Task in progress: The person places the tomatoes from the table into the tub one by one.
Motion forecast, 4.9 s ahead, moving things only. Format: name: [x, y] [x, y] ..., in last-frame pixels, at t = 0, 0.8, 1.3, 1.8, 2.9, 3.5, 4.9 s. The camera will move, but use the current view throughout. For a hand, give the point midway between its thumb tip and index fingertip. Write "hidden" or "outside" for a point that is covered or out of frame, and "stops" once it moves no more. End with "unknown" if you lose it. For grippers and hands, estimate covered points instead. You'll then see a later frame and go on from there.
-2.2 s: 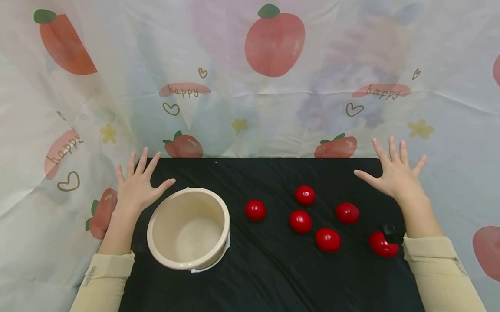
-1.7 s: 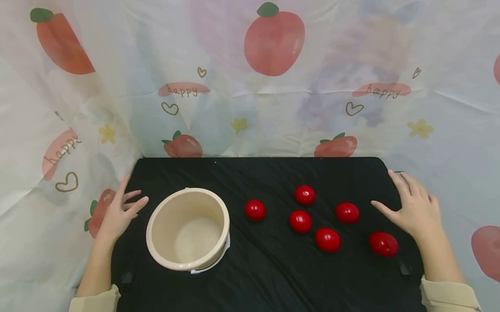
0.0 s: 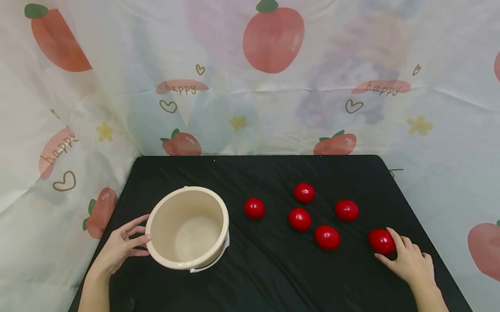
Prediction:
red tomato: [382, 242] [360, 206] [300, 182] [234, 191] [180, 225] [182, 231] [193, 225]
right hand: [388, 240] [369, 208] [309, 184] [245, 192] [190, 224] [194, 230] [203, 223]

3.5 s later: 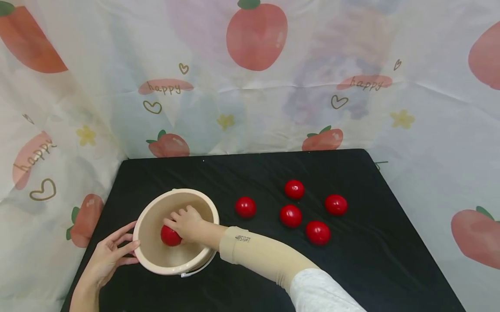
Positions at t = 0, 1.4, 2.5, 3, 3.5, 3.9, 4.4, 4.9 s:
red tomato: [172, 234] [183, 227] stops
red tomato: [318, 233] [318, 233] [318, 233] [318, 233] [318, 233] [317, 233] [317, 233] [300, 216]
right hand: [184, 232] [194, 225] [202, 204] [281, 195] [318, 222] [325, 231] [325, 233] [307, 217]

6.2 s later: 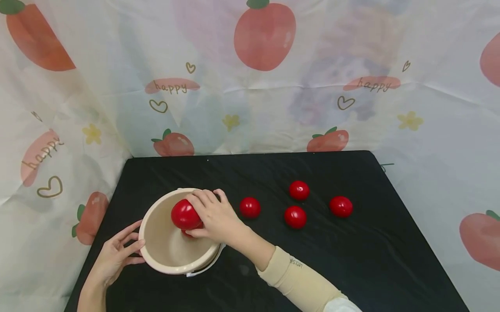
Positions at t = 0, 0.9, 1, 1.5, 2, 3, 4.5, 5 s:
red tomato: [186, 214] [163, 234] [164, 234] [173, 241] [179, 245] stops
right hand: [198, 215] [175, 233] [176, 234] [184, 237] [184, 236] [253, 184] [349, 208] [348, 207]

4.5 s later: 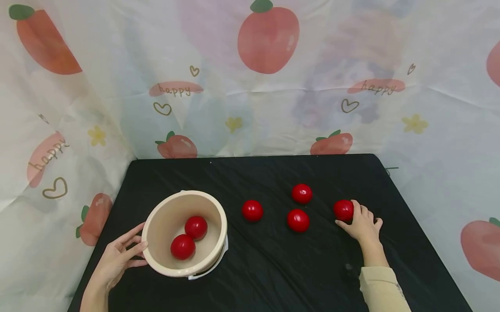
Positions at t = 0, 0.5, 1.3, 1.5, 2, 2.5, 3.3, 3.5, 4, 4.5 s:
red tomato: [345, 211] [344, 211] [295, 192] [271, 191] [213, 202] [185, 224] [189, 240] [193, 240] [199, 244] [207, 245]
right hand: [353, 212] [352, 210] [303, 194] [280, 192] [225, 203] [197, 223] [202, 238] [207, 238] [211, 241] [200, 237]

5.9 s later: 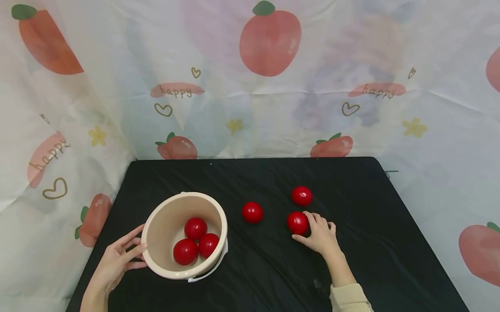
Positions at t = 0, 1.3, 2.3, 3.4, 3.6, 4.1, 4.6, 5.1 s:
red tomato: [298, 223] [276, 200] [179, 220] [175, 231] stops
right hand: [307, 223] [284, 201] [193, 219] [187, 232] [188, 232] [186, 231] [200, 195] [246, 194]

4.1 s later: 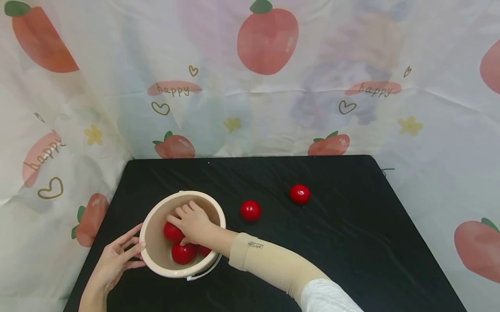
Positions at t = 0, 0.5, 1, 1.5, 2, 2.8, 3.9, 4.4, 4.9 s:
red tomato: [251, 211] [251, 211] [251, 211] [250, 210] [251, 211] [232, 189] [173, 245] [173, 253] [177, 257]
right hand: [184, 230] [198, 194] [244, 193] [258, 211] [260, 211] [242, 192] [185, 245] [186, 251] [188, 253]

